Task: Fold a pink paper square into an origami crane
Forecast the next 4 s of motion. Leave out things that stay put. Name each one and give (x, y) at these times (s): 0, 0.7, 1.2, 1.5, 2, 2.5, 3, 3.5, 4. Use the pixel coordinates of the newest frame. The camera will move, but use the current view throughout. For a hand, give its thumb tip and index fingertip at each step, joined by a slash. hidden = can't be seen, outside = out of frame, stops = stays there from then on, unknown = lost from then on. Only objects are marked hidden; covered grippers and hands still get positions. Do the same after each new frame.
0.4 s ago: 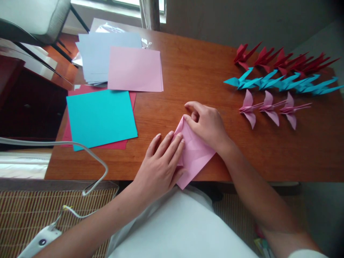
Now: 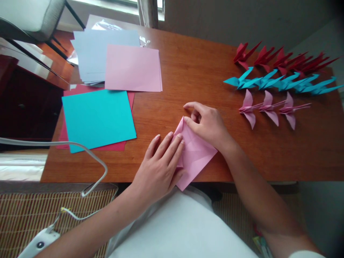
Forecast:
right hand: (186, 118)/(183, 109) (185, 115)/(185, 110) (184, 115)/(185, 109) (184, 114)/(185, 110) (184, 114)/(186, 110) (183, 113)/(185, 111) (174, 130)/(180, 112) (177, 127)/(180, 110) (182, 111)/(185, 106)

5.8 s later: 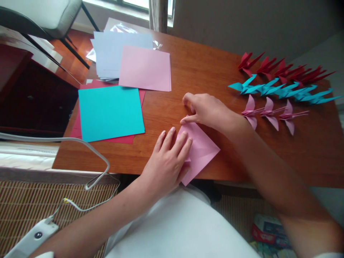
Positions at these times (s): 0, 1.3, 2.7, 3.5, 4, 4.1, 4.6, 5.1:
creased pink paper square: (192, 151) (189, 151) (187, 151) (192, 149) (188, 148) (189, 147) (195, 159) (195, 159)
left hand: (188, 163)/(192, 141) (176, 135)/(179, 130) (174, 143)/(176, 129) (177, 147)/(181, 131) (181, 146)/(189, 134) (182, 151)/(189, 139) (189, 172)/(195, 158) (188, 168)/(193, 154)
right hand: (183, 121)/(185, 108) (202, 134)/(200, 124) (191, 136)/(197, 116) (192, 133)/(196, 118) (184, 146)/(194, 120) (185, 145)/(195, 120) (197, 136)/(197, 119) (189, 133)/(194, 115)

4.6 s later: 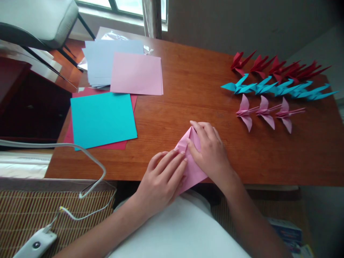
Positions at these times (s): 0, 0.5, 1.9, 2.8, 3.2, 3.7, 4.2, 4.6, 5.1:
creased pink paper square: (189, 163) (189, 163) (189, 164) (189, 163) (189, 163) (182, 162) (184, 161) (187, 161) (192, 158)
left hand: (183, 176)/(189, 162) (182, 173)/(187, 158) (179, 168)/(185, 153) (180, 165)/(185, 152) (180, 166)/(184, 152) (165, 155)/(173, 144) (170, 139)/(168, 143) (170, 138)/(168, 145) (167, 143)/(169, 138)
right hand: (191, 139)/(190, 122) (183, 136)/(187, 118) (176, 141)/(180, 114) (178, 139)/(180, 112) (185, 125)/(180, 112) (202, 135)/(201, 127) (203, 147)/(202, 141) (207, 147)/(206, 141) (210, 145)/(210, 138)

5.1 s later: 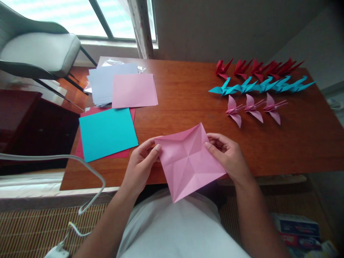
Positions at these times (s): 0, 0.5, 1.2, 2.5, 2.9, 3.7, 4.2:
creased pink paper square: (188, 158) (184, 142) (190, 145) (194, 148) (195, 152) (195, 152) (195, 149)
left hand: (164, 146)/(166, 142) (160, 143)/(159, 140) (168, 147)/(167, 142) (175, 152)/(175, 139) (173, 162)/(177, 137) (179, 162)/(180, 141) (173, 154)/(176, 142)
right hand: (204, 144)/(204, 138) (226, 149)/(211, 129) (203, 166)/(205, 137) (200, 159)/(202, 133) (203, 163)/(201, 138) (205, 162)/(201, 139) (215, 147)/(211, 132)

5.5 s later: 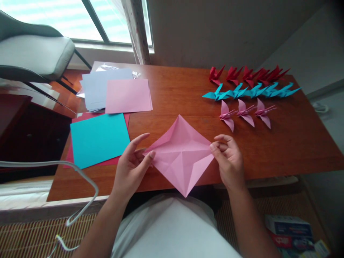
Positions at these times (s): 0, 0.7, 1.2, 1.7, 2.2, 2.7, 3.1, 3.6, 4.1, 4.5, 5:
creased pink paper square: (182, 152) (180, 147) (179, 151) (177, 150) (177, 149) (170, 154) (168, 155) (171, 157) (173, 160) (173, 156) (175, 154)
left hand: (158, 153)/(150, 135) (158, 156)/(158, 153) (158, 155)/(156, 151) (158, 156)/(154, 149) (165, 158)/(165, 152) (162, 158)/(143, 129) (165, 159)/(151, 135) (151, 155)/(150, 147) (161, 165)/(167, 163) (152, 161)/(157, 161) (151, 160)/(155, 160)
right hand: (211, 146)/(214, 140) (208, 152)/(201, 153) (206, 152)/(203, 151) (204, 155)/(204, 148) (179, 163)/(179, 149) (177, 160)/(173, 154) (172, 160)/(169, 154) (178, 158)/(172, 158) (176, 161)/(173, 164) (200, 153)/(195, 156) (215, 148)/(210, 149)

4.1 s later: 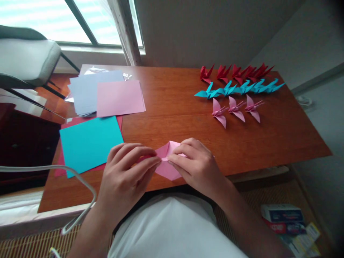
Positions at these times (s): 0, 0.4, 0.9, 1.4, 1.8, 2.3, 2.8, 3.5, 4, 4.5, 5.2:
creased pink paper square: (168, 159) (168, 155) (170, 153) (175, 152) (179, 153) (187, 155) (190, 153) (181, 158) (183, 153) (180, 150) (181, 146)
left hand: (157, 165)/(162, 163) (148, 162)/(152, 161) (147, 160)/(150, 160) (149, 160)/(154, 159) (160, 159)/(164, 158) (163, 160)/(167, 159) (160, 159)/(165, 154) (167, 158)/(171, 159) (162, 156)/(164, 157) (159, 155)/(160, 155) (152, 151)/(150, 140)
right hand: (172, 160)/(169, 163) (195, 151)/(190, 154) (208, 145)/(204, 146) (207, 148)/(205, 141) (192, 151)/(188, 154) (203, 152)/(198, 155) (208, 151)/(201, 153) (197, 154)/(193, 158) (214, 145)/(211, 148) (213, 142)/(210, 131) (207, 141)/(207, 134)

